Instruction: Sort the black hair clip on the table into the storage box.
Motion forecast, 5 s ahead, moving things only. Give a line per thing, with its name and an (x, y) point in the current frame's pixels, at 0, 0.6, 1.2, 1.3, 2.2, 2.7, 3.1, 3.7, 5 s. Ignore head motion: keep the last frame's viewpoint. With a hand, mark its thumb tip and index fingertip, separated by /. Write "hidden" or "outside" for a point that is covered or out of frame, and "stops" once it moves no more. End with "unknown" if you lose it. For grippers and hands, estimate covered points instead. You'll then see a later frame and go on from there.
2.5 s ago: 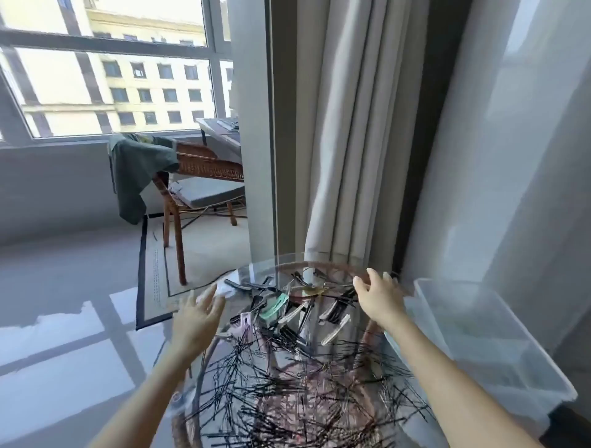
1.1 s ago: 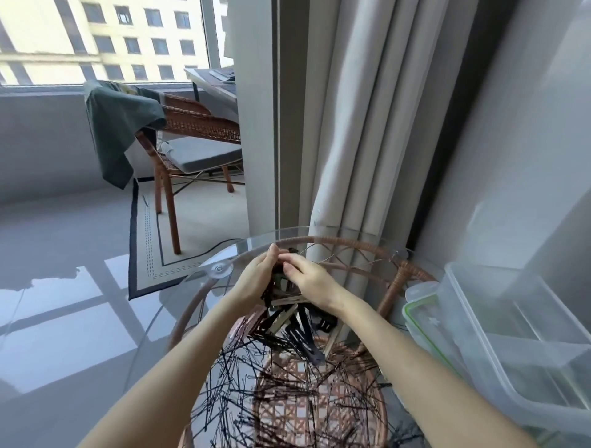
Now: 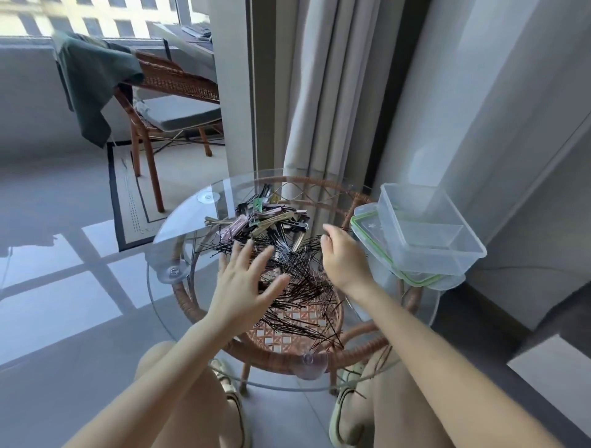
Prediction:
clear plastic storage box: (428, 231) (428, 231) (428, 231) (428, 231) (428, 231) (430, 227) (393, 222) (366, 220) (366, 220)
green-rimmed clear lid: (404, 249) (404, 249) (404, 249) (404, 249) (404, 249) (396, 244) (377, 248) (364, 244) (364, 244)
pile of black bobby pins: (291, 286) (269, 278) (276, 278) (276, 278) (275, 266) (265, 268) (265, 268) (278, 268) (276, 275)
left hand: (291, 274)/(276, 242) (318, 305)/(314, 262) (253, 242)/(244, 235) (254, 240)/(252, 244) (296, 287)/(287, 239) (354, 242)/(350, 258) (340, 232)/(344, 234) (268, 278)/(254, 244) (256, 235)/(255, 234)
right hand: (322, 234)/(323, 224) (311, 257)/(308, 246) (304, 317)/(318, 250) (286, 302)/(301, 245) (287, 250)/(287, 236) (394, 241)/(409, 255) (373, 250)/(391, 257) (294, 304)/(315, 260) (363, 207)/(362, 203)

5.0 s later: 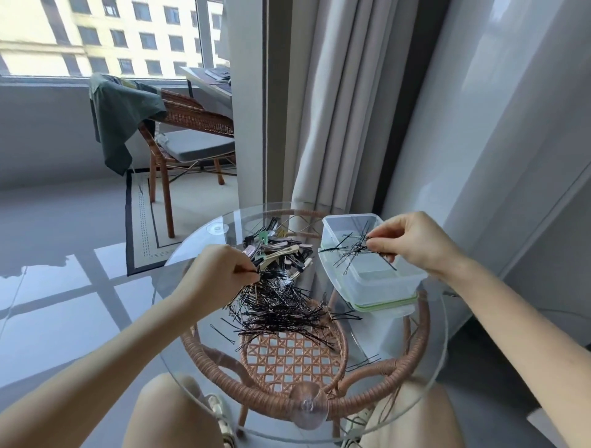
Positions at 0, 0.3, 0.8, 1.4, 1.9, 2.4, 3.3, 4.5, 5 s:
small bunch of black bobby pins: (354, 247) (377, 260) (366, 277) hidden hidden hidden hidden hidden hidden
left hand: (260, 272)/(259, 270) (279, 255)/(277, 254) (357, 238)/(353, 238) (382, 264)/(378, 252) (255, 322)/(239, 292) (260, 319)/(254, 291) (268, 321)/(269, 296) (261, 307)/(264, 303) (279, 274)/(282, 269)
right hand: (366, 247)/(366, 243) (392, 258)/(390, 255) (393, 259)/(381, 254) (413, 287)/(408, 278) (332, 352)/(345, 297) (303, 335)/(304, 309) (283, 312)/(277, 292) (367, 276)/(365, 270) (371, 272)/(373, 272)

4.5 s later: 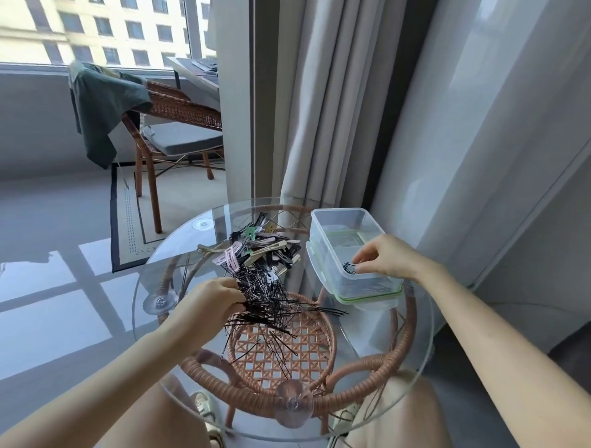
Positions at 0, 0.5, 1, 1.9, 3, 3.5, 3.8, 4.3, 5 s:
pile of black bobby pins: (263, 300) (267, 309) (267, 309) (267, 309) (246, 301) (261, 304) (266, 305) (265, 305) (253, 298)
small bunch of black bobby pins: hidden (270, 274) (379, 246) hidden hidden hidden hidden hidden hidden
small bunch of black bobby pins: hidden hidden hidden hidden hidden (300, 273) (367, 231) (358, 267) hidden
left hand: (247, 305)/(249, 300) (264, 271)/(268, 266) (369, 240)/(359, 241) (290, 287)/(283, 271) (256, 338)/(233, 304) (250, 323)/(234, 301) (253, 326)/(249, 283) (235, 307)/(247, 302) (233, 291)/(242, 278)
right hand: (354, 272)/(352, 266) (357, 268)/(359, 269) (419, 257)/(418, 256) (317, 364)/(329, 295) (274, 309)/(260, 298) (304, 276)/(299, 269) (373, 233)/(370, 231) (351, 254)/(347, 250) (258, 313)/(264, 300)

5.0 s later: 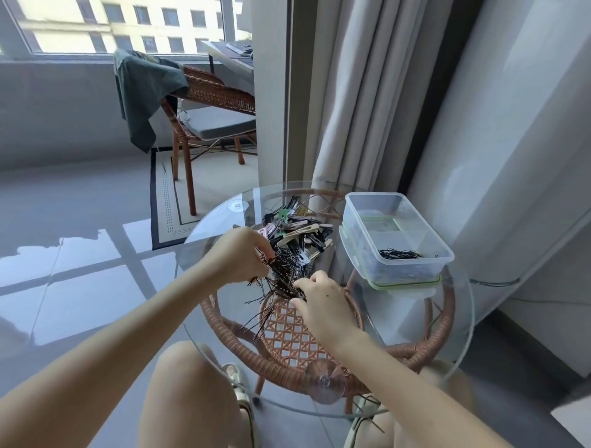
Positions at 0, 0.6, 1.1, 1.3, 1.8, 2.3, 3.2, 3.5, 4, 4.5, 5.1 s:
pile of black bobby pins: (286, 277) (300, 273) (300, 273) (300, 273) (300, 273) (300, 273) (286, 281) (293, 278) (297, 275) (297, 293) (293, 291)
left hand: (267, 270)/(276, 257) (271, 256)/(281, 246) (323, 217)/(337, 206) (374, 208)/(387, 203) (405, 254)/(412, 249) (317, 303)/(322, 258) (321, 343)/(313, 273) (305, 291)/(297, 249) (294, 270)/(286, 247) (295, 298)/(285, 260) (291, 308)/(277, 266)
right hand: (290, 292)/(296, 280) (333, 262)/(330, 260) (410, 236)/(408, 235) (398, 246)/(393, 244) (457, 223)/(445, 224) (347, 345)/(355, 278) (312, 292)/(305, 276) (343, 336)/(343, 314) (282, 310)/(305, 254) (289, 322)/(312, 263) (305, 283)/(309, 280)

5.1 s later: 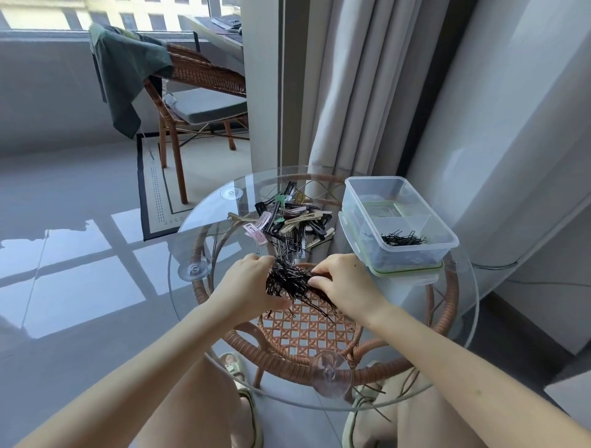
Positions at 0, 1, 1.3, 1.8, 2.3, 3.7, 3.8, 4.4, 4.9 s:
pile of black bobby pins: (294, 282) (301, 291) (300, 288) (285, 287) (286, 287) (286, 287) (286, 287) (286, 287) (289, 260)
left hand: (292, 300)/(276, 257) (299, 283)/(303, 272) (300, 278)/(293, 274) (290, 256)/(286, 256) (295, 220)/(295, 218) (323, 192)/(325, 194) (311, 197)/(313, 199) (281, 328)/(275, 249) (289, 261)/(284, 232)
right hand: (307, 273)/(310, 270) (399, 236)/(395, 233) (381, 229)/(387, 225) (307, 289)/(319, 265) (336, 255)/(334, 256) (389, 208)/(386, 207) (383, 208)/(385, 211) (353, 271)/(353, 231) (277, 274)/(292, 237)

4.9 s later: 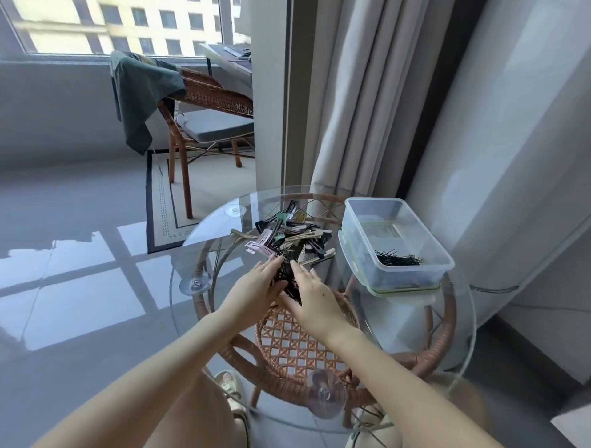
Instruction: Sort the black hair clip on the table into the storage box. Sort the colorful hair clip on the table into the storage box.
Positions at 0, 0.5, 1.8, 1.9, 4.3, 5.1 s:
pile of black bobby pins: (288, 277) (280, 286) (300, 297) (302, 295) (321, 312) (321, 312)
left hand: (288, 279)/(284, 250) (278, 307)/(269, 255) (315, 304)/(300, 266) (311, 298)/(304, 268) (397, 248)/(391, 248) (258, 228)/(258, 219)
right hand: (275, 291)/(292, 255) (268, 308)/(305, 283) (395, 247)/(404, 252) (385, 253)/(389, 257) (424, 234)/(409, 238) (335, 315)/(313, 302)

